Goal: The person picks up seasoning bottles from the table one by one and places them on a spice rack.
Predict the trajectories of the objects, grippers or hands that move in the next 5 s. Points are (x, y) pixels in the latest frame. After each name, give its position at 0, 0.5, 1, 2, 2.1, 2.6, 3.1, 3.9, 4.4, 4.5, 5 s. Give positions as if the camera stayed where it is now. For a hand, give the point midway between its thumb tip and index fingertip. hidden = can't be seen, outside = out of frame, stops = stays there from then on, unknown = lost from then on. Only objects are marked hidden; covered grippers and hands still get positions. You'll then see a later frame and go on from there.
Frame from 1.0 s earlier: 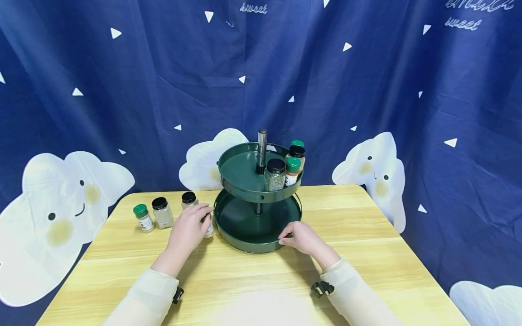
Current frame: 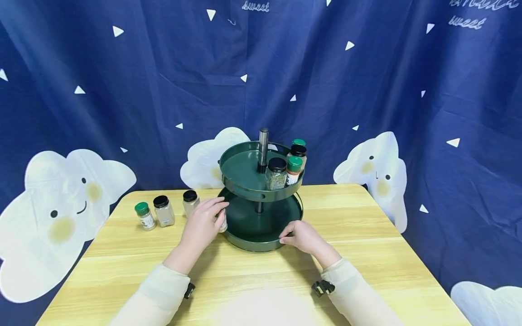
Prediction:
small green-capped seasoning bottle: (222, 222) (229, 220) (236, 223) (247, 230) (248, 230) (255, 231) (259, 232) (263, 232) stops
left hand: (224, 208) (230, 207) (239, 210) (251, 217) (252, 217) (260, 221) (263, 223) (269, 225) (271, 226) unknown

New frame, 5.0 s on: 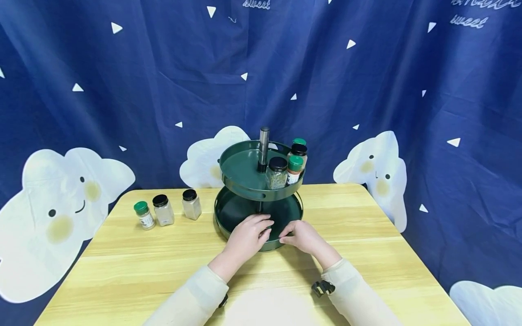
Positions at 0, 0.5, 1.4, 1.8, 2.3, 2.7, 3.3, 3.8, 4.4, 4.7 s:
left hand: (271, 227) (270, 228) (263, 226) (253, 224) (239, 215) (228, 209) (215, 203) (208, 199) (201, 190) (200, 187)

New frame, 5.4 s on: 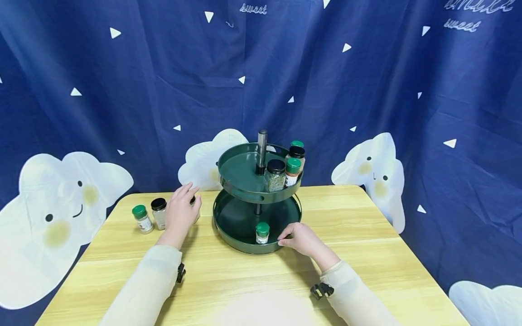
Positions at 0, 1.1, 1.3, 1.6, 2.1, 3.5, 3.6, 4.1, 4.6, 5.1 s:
black-capped square jar of beige seasoning: (193, 202) (193, 206) (193, 206) (193, 207) (194, 207) (193, 218) (193, 218) (196, 221) (199, 225) (202, 226)
left hand: (196, 192) (193, 197) (193, 197) (193, 196) (192, 197) (193, 205) (193, 206) (195, 209) (196, 213) (198, 214)

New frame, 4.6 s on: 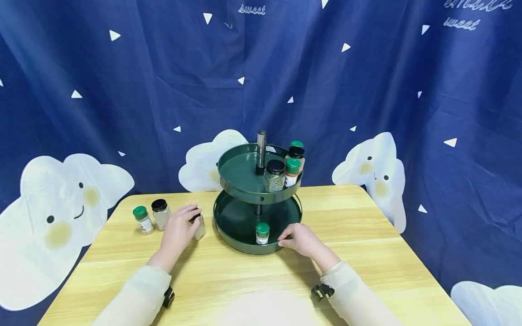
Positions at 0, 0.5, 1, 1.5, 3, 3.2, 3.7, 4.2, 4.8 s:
black-capped square jar of beige seasoning: (197, 225) (199, 227) (202, 228) (206, 227) (231, 227) (233, 227) (238, 225) (240, 225) (243, 228)
left hand: (197, 213) (198, 215) (201, 216) (205, 215) (230, 214) (233, 214) (237, 211) (240, 212) (245, 217)

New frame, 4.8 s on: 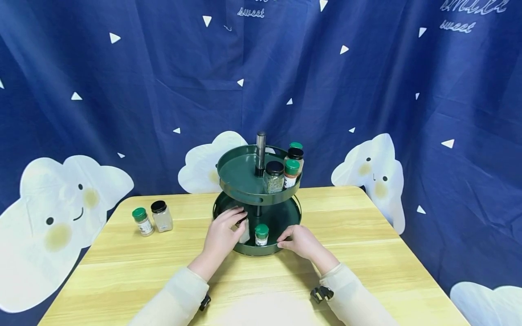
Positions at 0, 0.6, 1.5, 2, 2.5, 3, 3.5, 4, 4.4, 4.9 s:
left hand: (244, 218) (248, 223) (251, 228) (252, 229) (251, 229) (250, 229) (249, 229) (242, 227) (234, 224) (217, 214)

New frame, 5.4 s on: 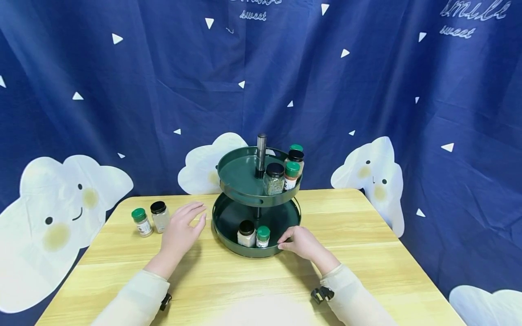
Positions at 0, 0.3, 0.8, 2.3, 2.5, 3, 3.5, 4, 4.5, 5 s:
left hand: (203, 212) (192, 208) (178, 205) (164, 203) (164, 203) (163, 203) (162, 203) (163, 204) (164, 206) (167, 208)

